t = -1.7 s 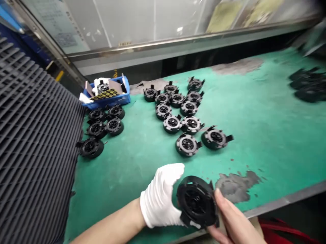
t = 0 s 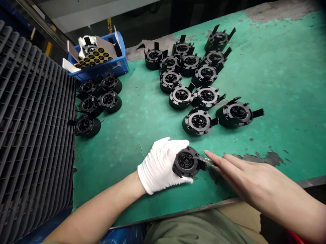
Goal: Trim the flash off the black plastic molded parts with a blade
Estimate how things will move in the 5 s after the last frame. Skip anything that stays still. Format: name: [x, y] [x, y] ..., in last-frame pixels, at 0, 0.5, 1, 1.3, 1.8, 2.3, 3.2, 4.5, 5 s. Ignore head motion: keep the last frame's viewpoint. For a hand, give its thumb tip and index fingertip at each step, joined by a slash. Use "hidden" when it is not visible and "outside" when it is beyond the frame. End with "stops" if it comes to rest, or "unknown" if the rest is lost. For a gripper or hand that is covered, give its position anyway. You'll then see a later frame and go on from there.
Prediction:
slim metal trimming blade: [207, 161] [204, 160] [204, 159] [206, 159] [204, 159] [202, 161] [197, 165] [203, 160] [202, 161]
left hand: [196, 187]/[188, 143] [195, 186]/[186, 144] [195, 184]/[187, 144] [195, 184]/[188, 144] [197, 183]/[187, 145] [198, 184]/[182, 142] [197, 180]/[186, 150] [192, 181]/[192, 135] [193, 180]/[193, 137]
right hand: [221, 170]/[202, 152] [239, 168]/[204, 154] [233, 159]/[203, 152] [240, 163]/[203, 156] [235, 159]/[204, 155] unknown

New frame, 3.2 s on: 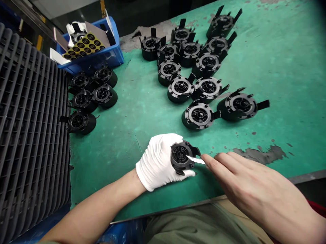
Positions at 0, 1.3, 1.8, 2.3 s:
round black plastic molded part: [182, 156] [186, 159] stops
slim metal trimming blade: [197, 161] [203, 155] stops
left hand: [197, 175]/[185, 146] [192, 177]/[192, 130] [192, 175]/[193, 131] [191, 175]/[194, 137]
right hand: [229, 168]/[205, 159] [226, 155]/[202, 149] [235, 157]/[199, 150] [216, 144]/[206, 151]

